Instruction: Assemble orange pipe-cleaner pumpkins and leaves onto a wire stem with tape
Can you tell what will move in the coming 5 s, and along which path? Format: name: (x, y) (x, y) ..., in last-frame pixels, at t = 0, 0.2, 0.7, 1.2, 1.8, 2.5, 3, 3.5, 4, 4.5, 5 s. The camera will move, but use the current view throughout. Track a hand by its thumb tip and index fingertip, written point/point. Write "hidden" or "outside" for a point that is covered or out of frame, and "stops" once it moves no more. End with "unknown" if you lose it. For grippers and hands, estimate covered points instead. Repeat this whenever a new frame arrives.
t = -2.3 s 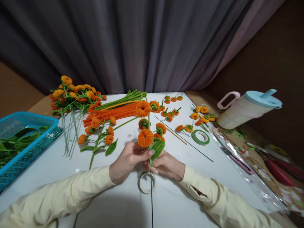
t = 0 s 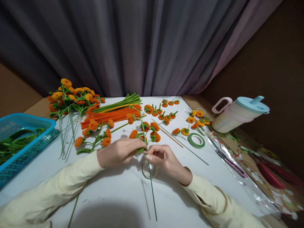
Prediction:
wire stem with orange pipe-cleaner pumpkins: (145, 139) (143, 139) (134, 152) (131, 154) (132, 146) (140, 137) (142, 139) (141, 139) (145, 137) (147, 134) (146, 137)
thin roll of green floral tape: (150, 169) (149, 171) (150, 172) (150, 174) (149, 175) (149, 176) (149, 174) (148, 174) (147, 176) (147, 176) (149, 173)
left hand: (138, 149)/(149, 151) (140, 147)/(147, 148) (143, 163)/(141, 169) (137, 160)/(133, 169) (147, 171)/(145, 189) (139, 155)/(147, 154) (137, 155)/(140, 147) (136, 158)/(142, 154) (140, 156)/(144, 148) (132, 153)/(132, 158) (143, 158)/(147, 150)
right hand: (145, 156)/(150, 161) (143, 159)/(148, 163) (146, 167)/(151, 169) (153, 167)/(149, 175) (147, 173)/(151, 175) (145, 157)/(150, 161) (146, 158)/(149, 162) (145, 158)/(150, 161) (147, 155)/(151, 159) (148, 154)/(152, 158) (145, 156)/(150, 160)

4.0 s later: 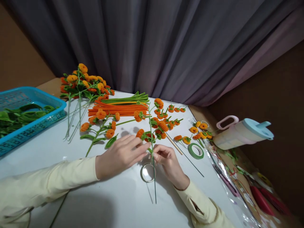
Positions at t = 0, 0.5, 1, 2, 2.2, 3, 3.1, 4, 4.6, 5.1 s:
wire stem with orange pipe-cleaner pumpkins: (152, 136) (153, 134) (152, 136) (147, 139) (147, 139) (156, 133) (157, 135) (154, 136) (152, 137) (148, 137)
thin roll of green floral tape: (148, 173) (148, 173) (151, 171) (145, 182) (145, 184) (154, 166) (153, 166) (155, 168) (153, 179) (154, 183)
left hand: (145, 153)/(149, 146) (138, 148)/(136, 153) (148, 155)/(151, 149) (153, 164)/(148, 169) (153, 167)/(152, 169) (153, 151)/(153, 158) (153, 152)/(157, 153) (135, 132)/(136, 128) (143, 154)/(149, 151) (138, 146)/(144, 148)
right hand: (151, 153)/(154, 158) (152, 153)/(155, 157) (149, 154)/(152, 159) (148, 168)/(148, 169) (149, 169)/(151, 169) (152, 152)/(153, 158) (153, 152)/(156, 158) (154, 152)/(155, 158) (154, 156)/(156, 161) (153, 157)/(153, 161)

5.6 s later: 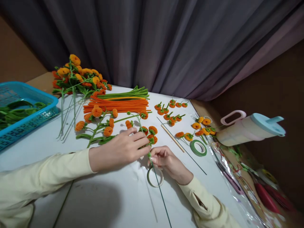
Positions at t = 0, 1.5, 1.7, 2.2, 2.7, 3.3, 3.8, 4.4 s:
wire stem with orange pipe-cleaner pumpkins: (145, 136) (135, 135) (134, 133) (135, 135) (134, 134) (139, 136) (152, 130) (162, 131)
thin roll of green floral tape: (155, 177) hidden hidden hidden (159, 172) (158, 175) (161, 176) (165, 168)
left hand: (144, 151)/(148, 154) (147, 152)/(145, 156) (147, 151)/(145, 152) (149, 149)/(145, 154) (147, 150)/(143, 156) (149, 157)/(150, 163) (158, 161)/(158, 165) (161, 150)/(162, 154)
right hand: (149, 158)/(152, 162) (159, 158)/(155, 164) (159, 158)/(155, 162) (160, 159)/(155, 163) (163, 161)/(155, 162) (153, 164)/(156, 168) (156, 155)/(157, 158) (158, 150)/(159, 155)

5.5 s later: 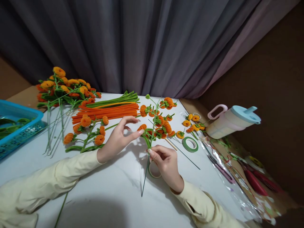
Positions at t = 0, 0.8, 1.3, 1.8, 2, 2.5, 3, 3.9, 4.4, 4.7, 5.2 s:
wire stem with orange pipe-cleaner pumpkins: (153, 133) (148, 133) (148, 132) (146, 135) (144, 136) (151, 131) (144, 133) (142, 139) (142, 145) (146, 138) (147, 134)
thin roll of green floral tape: (155, 170) (154, 171) (153, 170) (153, 170) (151, 171) (153, 170) (156, 171) (151, 179) (153, 181) (154, 177) (155, 174)
left hand: (142, 130)/(138, 121) (149, 146)/(143, 158) (150, 146)/(145, 152) unknown
right hand: (149, 150)/(148, 157) (149, 150)/(147, 158) (146, 151)/(146, 158) (146, 158)/(147, 167) (144, 162)/(146, 168) (149, 148)/(148, 159) (146, 148)/(148, 158) (142, 159)/(145, 165) (144, 171)/(142, 173) (146, 158)/(149, 162) (143, 154)/(147, 158)

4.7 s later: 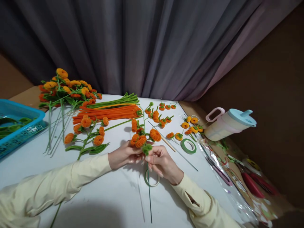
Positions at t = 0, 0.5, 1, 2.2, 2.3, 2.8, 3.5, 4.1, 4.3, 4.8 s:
left hand: (146, 150)/(144, 153) (148, 147)/(138, 157) (149, 145)/(141, 152) (147, 148)/(144, 153) (146, 149)/(144, 153) (148, 153)/(144, 155) (148, 156)/(149, 156) (147, 152)/(146, 154) (147, 152)/(143, 154) (145, 150)/(146, 152)
right hand: (145, 158)/(148, 163) (142, 154)/(146, 158) (142, 152)/(146, 157) (142, 154)/(143, 158) (142, 154)/(142, 157) (142, 160)/(144, 161) (144, 163)/(146, 165) (141, 159)/(143, 162) (141, 160)/(138, 163) (142, 157)/(144, 163)

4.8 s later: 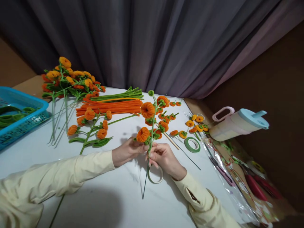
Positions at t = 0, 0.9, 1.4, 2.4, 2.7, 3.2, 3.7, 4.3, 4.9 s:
wire stem with orange pipe-cleaner pumpkins: (152, 136) (147, 133) (149, 135) (144, 130) (146, 131) (143, 129) (143, 133) stops
thin roll of green floral tape: (155, 174) (160, 172) (156, 176) (155, 168) stops
green pipe-cleaner leaf: (102, 142) (102, 142) (102, 142) (102, 142) (102, 142) (129, 141) (157, 140) (148, 146) (151, 141)
left hand: (150, 146)/(151, 148) (154, 142)/(148, 145) (153, 150)/(148, 152) (149, 145)/(150, 150) (147, 145)/(146, 151) (142, 145)/(139, 147) (146, 150)/(148, 153) (147, 150)/(148, 153) (146, 147)/(137, 156)
right hand: (147, 153)/(148, 159) (149, 150)/(150, 159) (147, 156)/(147, 165) (150, 153)/(149, 153) (113, 168)/(115, 173) (87, 144)/(88, 138) (159, 140)/(157, 138) (155, 145)/(150, 144) (148, 156)/(154, 141)

